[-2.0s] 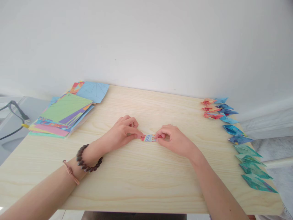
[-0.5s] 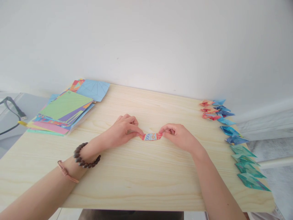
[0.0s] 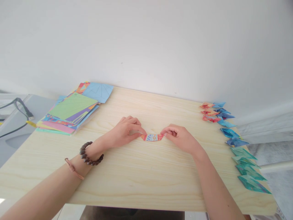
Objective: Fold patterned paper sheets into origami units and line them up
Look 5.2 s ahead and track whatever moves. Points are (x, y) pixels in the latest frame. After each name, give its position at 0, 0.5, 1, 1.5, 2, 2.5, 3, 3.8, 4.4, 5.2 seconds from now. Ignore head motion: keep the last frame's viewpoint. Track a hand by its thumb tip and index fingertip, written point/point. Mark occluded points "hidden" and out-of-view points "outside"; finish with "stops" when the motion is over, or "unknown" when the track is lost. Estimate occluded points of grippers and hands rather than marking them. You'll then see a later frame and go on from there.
red patterned origami unit: (152, 137) (151, 135) (149, 134) (150, 134) (149, 133) (149, 132) stops
left hand: (141, 134)/(147, 135) (147, 135)/(152, 135) (146, 135)/(148, 137) (146, 135)/(150, 135) (145, 133)/(149, 132) (146, 130)/(142, 132) (146, 131)/(144, 134) (147, 132)/(145, 133) (147, 131)/(144, 134) (143, 130)/(142, 127)
right hand: (167, 134)/(162, 135) (158, 135)/(156, 136) (159, 137)/(152, 138) (159, 136)/(153, 136) (154, 133)/(151, 136) (154, 130)/(153, 133) (155, 132)/(155, 137) (153, 131)/(153, 135) (154, 132)/(152, 137) (155, 138)/(152, 128)

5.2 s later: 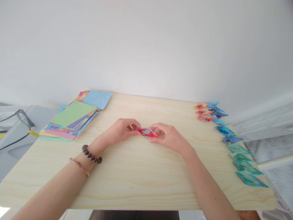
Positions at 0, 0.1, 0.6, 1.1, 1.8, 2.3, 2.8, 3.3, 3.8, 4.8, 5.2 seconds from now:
red patterned origami unit: (147, 133) (147, 132) (146, 131) (146, 132) (145, 134) (144, 131) (145, 134) (146, 130) (146, 131) (181, 124) (204, 123)
left hand: (141, 133)/(140, 130) (140, 132)/(139, 130) (136, 129)/(138, 130) (136, 130)/(139, 131) (135, 140)/(137, 131) (135, 136)/(137, 130) (137, 138)/(138, 134) (136, 128)/(137, 129) (138, 131)/(140, 133) (172, 121)/(169, 122) (198, 123)/(196, 124)
right hand: (153, 140)/(150, 131) (154, 140)/(152, 130) (155, 134)/(153, 132) (154, 135)/(152, 133) (153, 134)/(151, 133) (155, 132)/(153, 133) (160, 139)/(151, 129) (155, 132)/(154, 132) (153, 133)/(153, 134) (165, 152)/(170, 158) (186, 157)/(191, 165)

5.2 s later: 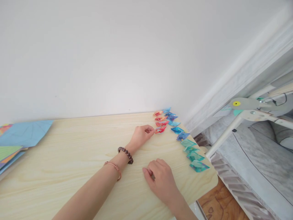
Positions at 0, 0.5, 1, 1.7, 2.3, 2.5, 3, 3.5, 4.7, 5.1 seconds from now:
red patterned origami unit: (160, 130) (165, 130) stops
green and purple patterned paper sheet: (7, 154) (7, 154) (7, 154) (4, 157) (3, 161) (6, 160) (108, 147) (105, 160) (111, 171) (111, 170)
left hand: (154, 132)/(154, 133) (158, 131)/(158, 131) (154, 136)/(155, 135) (1, 173)/outside outside/(3, 182) (7, 169)/(6, 170) (93, 140)/(95, 142) (93, 149)/(90, 152) (73, 170)/(83, 158) (79, 160)/(87, 150)
right hand: (148, 169)/(152, 177) (147, 170)/(151, 177) (146, 168)/(150, 176) (93, 160)/(98, 166) (92, 163)/(99, 168) (88, 164)/(91, 162) (112, 144)/(110, 143) (107, 151)/(104, 144) (109, 169)/(86, 172) (111, 171)/(89, 169)

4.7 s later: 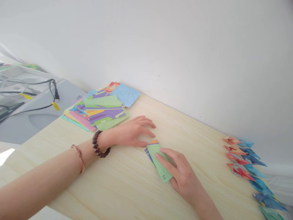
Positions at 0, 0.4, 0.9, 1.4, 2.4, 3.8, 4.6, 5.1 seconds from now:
left hand: (148, 145)/(156, 140) (153, 139)/(158, 134) (153, 142)/(159, 134) (152, 142)/(159, 134) (152, 141)/(158, 135) (154, 144)/(159, 135) (154, 144)/(161, 141) (153, 144)/(161, 144)
right hand: (172, 167)/(157, 155) (172, 169)/(159, 154) (175, 173)/(159, 156) (173, 171)/(157, 156) (173, 171)/(157, 156) (172, 171)/(157, 157) (172, 171)/(157, 156) (169, 176)/(157, 157)

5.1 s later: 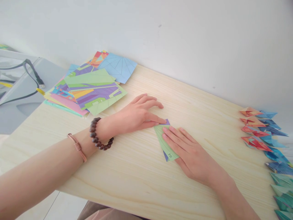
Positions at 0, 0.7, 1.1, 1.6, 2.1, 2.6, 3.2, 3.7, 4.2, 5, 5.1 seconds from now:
green and purple patterned paper sheet: (166, 141) (166, 139) (166, 139) (166, 139) (168, 139) (167, 140) (169, 142) (176, 148) stops
left hand: (158, 124)/(166, 123) (158, 123)/(167, 123) (157, 123)/(169, 123) (163, 132)/(169, 125) (165, 128)/(168, 124) (164, 128)/(171, 125) (164, 128)/(173, 126) (167, 143)/(170, 140) (166, 142)/(176, 139) stops
right hand: (177, 154)/(163, 137) (182, 159)/(168, 147) (182, 162)/(169, 147) (180, 156)/(170, 145) (180, 154)/(172, 146) (177, 139)/(172, 132) (181, 142)/(176, 139) (186, 141)/(176, 139) (186, 141)/(177, 139) (192, 144)/(184, 141) (194, 144)/(185, 142)

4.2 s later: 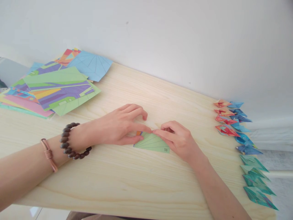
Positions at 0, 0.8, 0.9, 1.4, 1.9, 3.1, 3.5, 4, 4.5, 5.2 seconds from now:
green and purple patterned paper sheet: (152, 142) (152, 142) (152, 141) (152, 142) (152, 142) (151, 133) (151, 139) (152, 138) (154, 135) (153, 138)
left hand: (141, 137)/(151, 133) (141, 137)/(150, 134) (141, 137)/(150, 133) (141, 137)/(150, 132) (140, 135)/(149, 132) (151, 124)/(153, 125) (148, 129)/(148, 131) (140, 129)/(144, 130) (139, 126)/(141, 126) (140, 127)/(145, 128)
right hand: (162, 135)/(154, 133) (168, 137)/(161, 135) (171, 137)/(162, 136) (175, 137)/(166, 137) (178, 140)/(170, 139) (156, 127)/(156, 127) (157, 133)/(154, 135) (159, 133)/(157, 135) (162, 132)/(160, 135) (160, 133)/(157, 135)

